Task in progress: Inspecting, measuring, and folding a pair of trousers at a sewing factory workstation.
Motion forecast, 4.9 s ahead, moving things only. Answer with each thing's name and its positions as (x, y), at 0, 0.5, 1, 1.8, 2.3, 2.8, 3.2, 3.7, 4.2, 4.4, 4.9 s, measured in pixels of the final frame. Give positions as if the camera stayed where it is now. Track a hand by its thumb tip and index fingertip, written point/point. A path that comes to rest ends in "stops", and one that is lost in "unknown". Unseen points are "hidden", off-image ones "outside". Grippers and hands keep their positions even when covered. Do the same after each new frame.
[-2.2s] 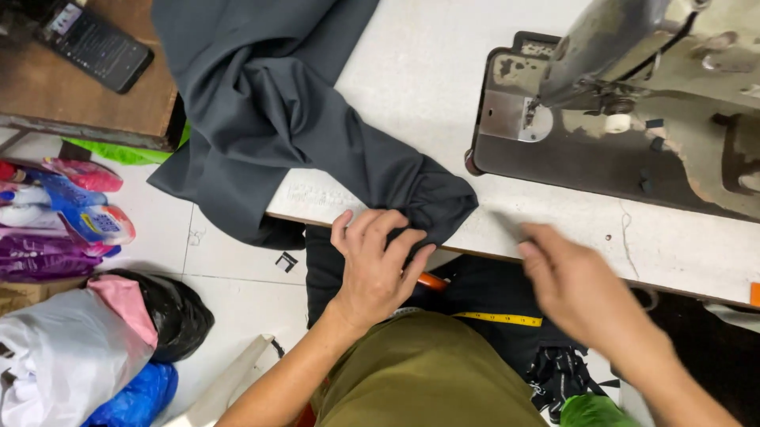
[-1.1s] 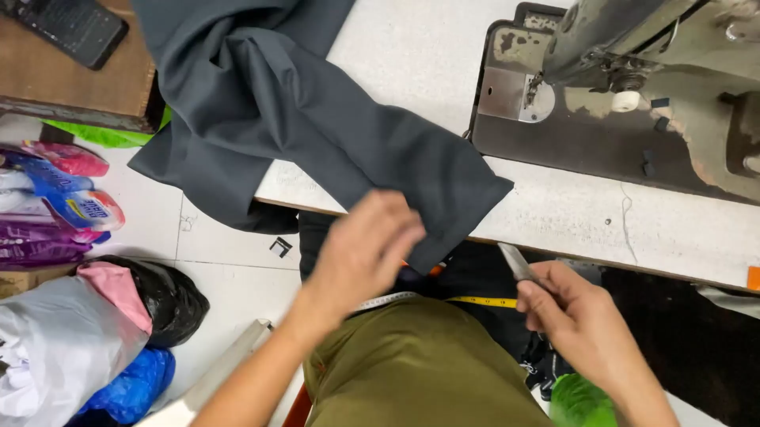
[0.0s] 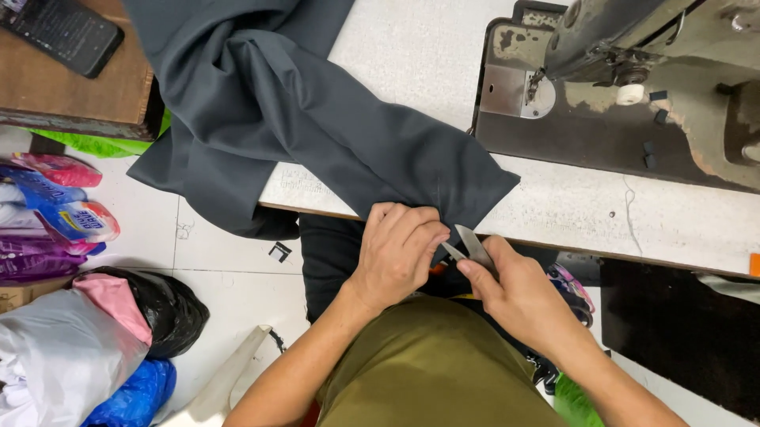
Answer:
dark gray trousers: (267, 101) (273, 99) (171, 113) (206, 29) outside outside (294, 24) (338, 88) (362, 88) (386, 77) (375, 87)
metal tailor scissors: (477, 255) (578, 210) (675, 202) (709, 165) stops
left hand: (442, 227)/(442, 231) (375, 256)/(375, 269) (205, 386)/(203, 323) outside outside unknown
right hand: (464, 264)/(482, 278) (570, 225)/(569, 217) (626, 174)/(628, 143) (468, 125)/(472, 84) outside unknown

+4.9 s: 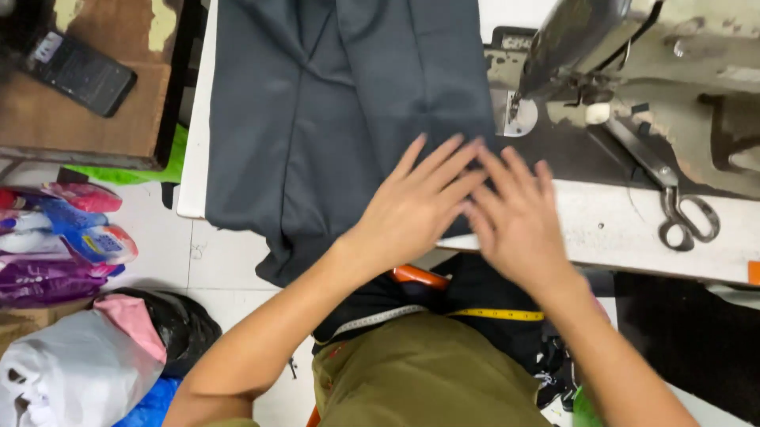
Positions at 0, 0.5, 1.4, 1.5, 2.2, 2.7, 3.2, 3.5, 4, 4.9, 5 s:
dark gray trousers: (344, 113) (341, 128) (339, 122) (341, 121) (343, 124) stops
metal tailor scissors: (659, 176) (640, 157) (445, 264) (447, 260) (688, 229) (677, 211) (667, 195) stops
yellow and white measuring tape: (487, 313) (487, 313) (487, 313) (487, 313) (487, 313) (487, 313) (424, 296) (443, 304) (474, 166) (451, 250) (449, 250)
left hand: (454, 191)/(476, 147) (420, 250)/(439, 232) (431, 247)/(420, 240) (433, 248)/(421, 243) (437, 258)/(440, 236) (373, 303)/(383, 282) (387, 309)/(391, 312) (392, 311)/(394, 315) (461, 214)/(466, 206) (423, 235)/(440, 226) (425, 233)/(440, 225)
right hand: (467, 207)/(464, 182) (615, 170)/(648, 136) (434, 274)/(447, 279) (430, 265)/(442, 267) (622, 182)/(617, 157) (472, 225)/(466, 189) (441, 309)/(433, 306) (482, 319)/(481, 322) (489, 194)/(473, 204) (458, 257)/(444, 272) (457, 255)/(442, 270)

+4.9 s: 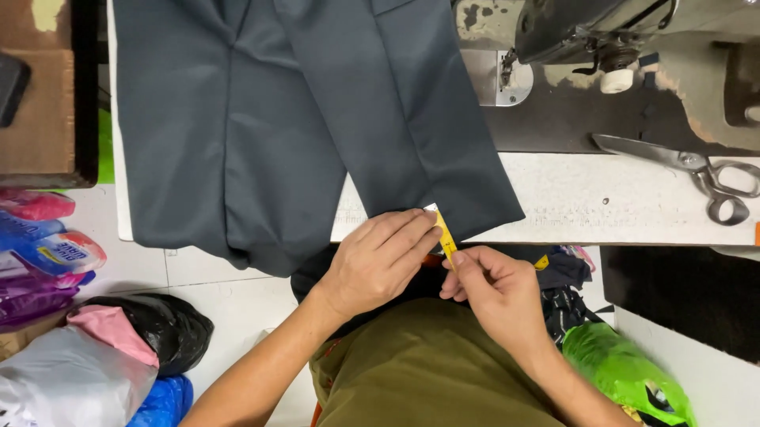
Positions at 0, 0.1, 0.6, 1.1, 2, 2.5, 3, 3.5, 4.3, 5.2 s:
dark gray trousers: (303, 119) (303, 119) (303, 119) (303, 119) (303, 119) (303, 119) (303, 119) (311, 86) (325, 92) (312, 110)
yellow and white measuring tape: (444, 235) (443, 233) (444, 235) (461, 246) (453, 246) (448, 242) (470, 261) (538, 285) (552, 222) (464, 253)
orange-red tailor's chalk: hidden hidden hidden outside (468, 200) (440, 200) (564, 148) stops
left hand: (419, 244)/(436, 230) (421, 242)/(437, 230) (429, 243)/(441, 229) (434, 246)/(456, 232) (433, 246)/(446, 230) (436, 245)/(444, 231) (457, 255)/(452, 245) (322, 27)/outside (470, 188)/(467, 161) (441, 249)/(449, 242)
right hand: (458, 256)/(443, 273) (456, 255)/(441, 271) (453, 255)/(438, 267) outside (465, 209)/(454, 203) (451, 194)/(441, 198) (518, 252)/(523, 206) (393, 276)/(405, 231) (591, 237)/(560, 239) (470, 261)/(481, 263)

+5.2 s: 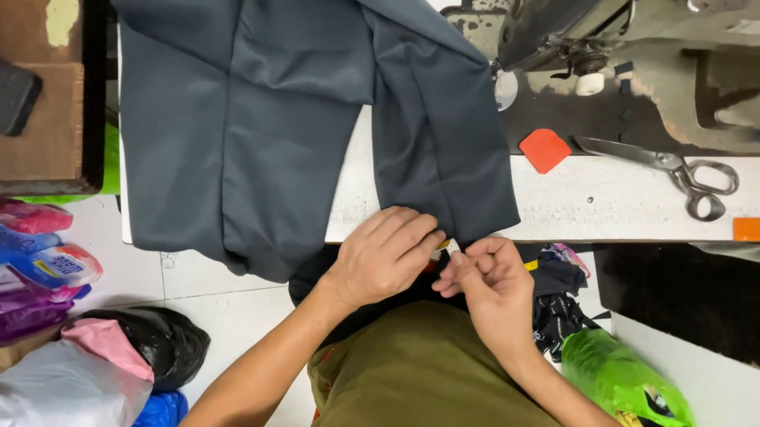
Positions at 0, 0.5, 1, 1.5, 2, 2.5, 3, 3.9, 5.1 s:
yellow and white measuring tape: (451, 247) (458, 248) (458, 264) (448, 240) (445, 227) (450, 216) (455, 217) (440, 231) (580, 305)
orange-red tailor's chalk: (544, 149) (544, 149) (544, 149) (544, 149) (544, 149) (544, 149) (544, 149) (444, 194) (567, 161)
left hand: (428, 241)/(436, 235) (435, 231)/(443, 211) (433, 235)/(439, 229) (447, 242)/(440, 224) (448, 238)/(446, 225) (449, 232)/(453, 221) (451, 234)/(456, 221) (439, 238)/(443, 227) (230, 191)/(246, 202)
right hand: (458, 257)/(468, 258) (462, 265)/(468, 253) (459, 271)/(458, 254) (460, 252)/(440, 254) (474, 237)/(453, 222) (496, 227)/(469, 217) (522, 193)/(524, 167) (451, 195)/(433, 193) outside

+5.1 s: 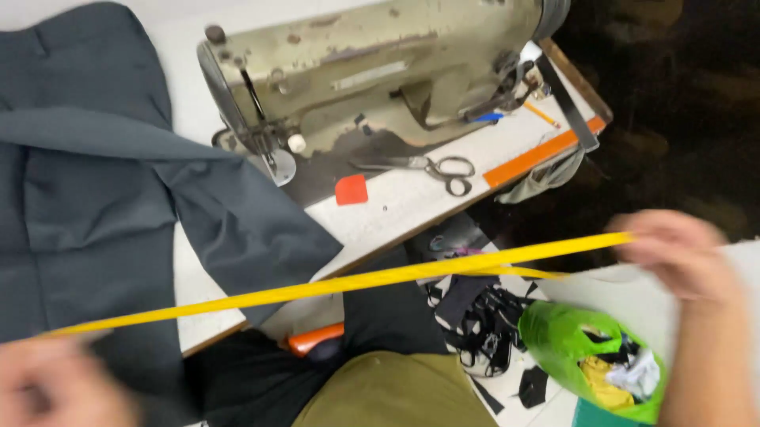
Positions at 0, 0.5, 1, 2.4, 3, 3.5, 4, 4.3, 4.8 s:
dark gray trousers: (125, 196) (74, 228) (92, 237) (80, 256) (92, 259) (95, 260) (105, 257) stops
yellow and white measuring tape: (356, 282) (522, 60) (452, 225) stops
left hand: (43, 352)/(66, 353) (288, 305)/(301, 289) (32, 116)/(85, 160) (182, 264)/(196, 257) (206, 304)/(197, 305) (228, 292)/(229, 294) (218, 298)/(228, 287) (218, 294)/(230, 289) (226, 299)/(232, 300)
right hand: (634, 246)/(629, 234) (484, 107)/(471, 102) (263, 278)/(278, 265) (255, 312)/(230, 308) (270, 277)/(249, 261) (246, 281)/(254, 277) (258, 280)/(263, 280) (262, 279)/(267, 280) (259, 280)/(256, 271)

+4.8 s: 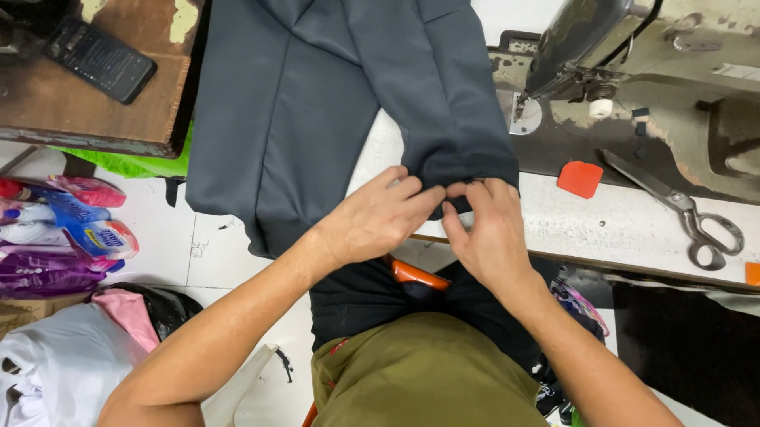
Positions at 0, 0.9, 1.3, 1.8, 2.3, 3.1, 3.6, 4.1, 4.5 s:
dark gray trousers: (350, 107) (348, 107) (348, 107) (343, 101) (341, 98) (345, 92) stops
left hand: (429, 206)/(429, 209) (427, 199)/(430, 197) (426, 162)/(424, 158) (432, 177)/(430, 161) (421, 190)/(405, 198) (431, 167)/(424, 165) (435, 161)/(418, 144) (439, 178)/(434, 180) (440, 157)/(432, 143)
right hand: (449, 205)/(452, 196) (455, 217)/(439, 205) (452, 220)/(436, 206) (448, 221)/(445, 207) (444, 191)/(445, 191) (441, 179)/(440, 183) (442, 183)/(441, 188) (451, 194)/(450, 198) (450, 193)/(449, 200)

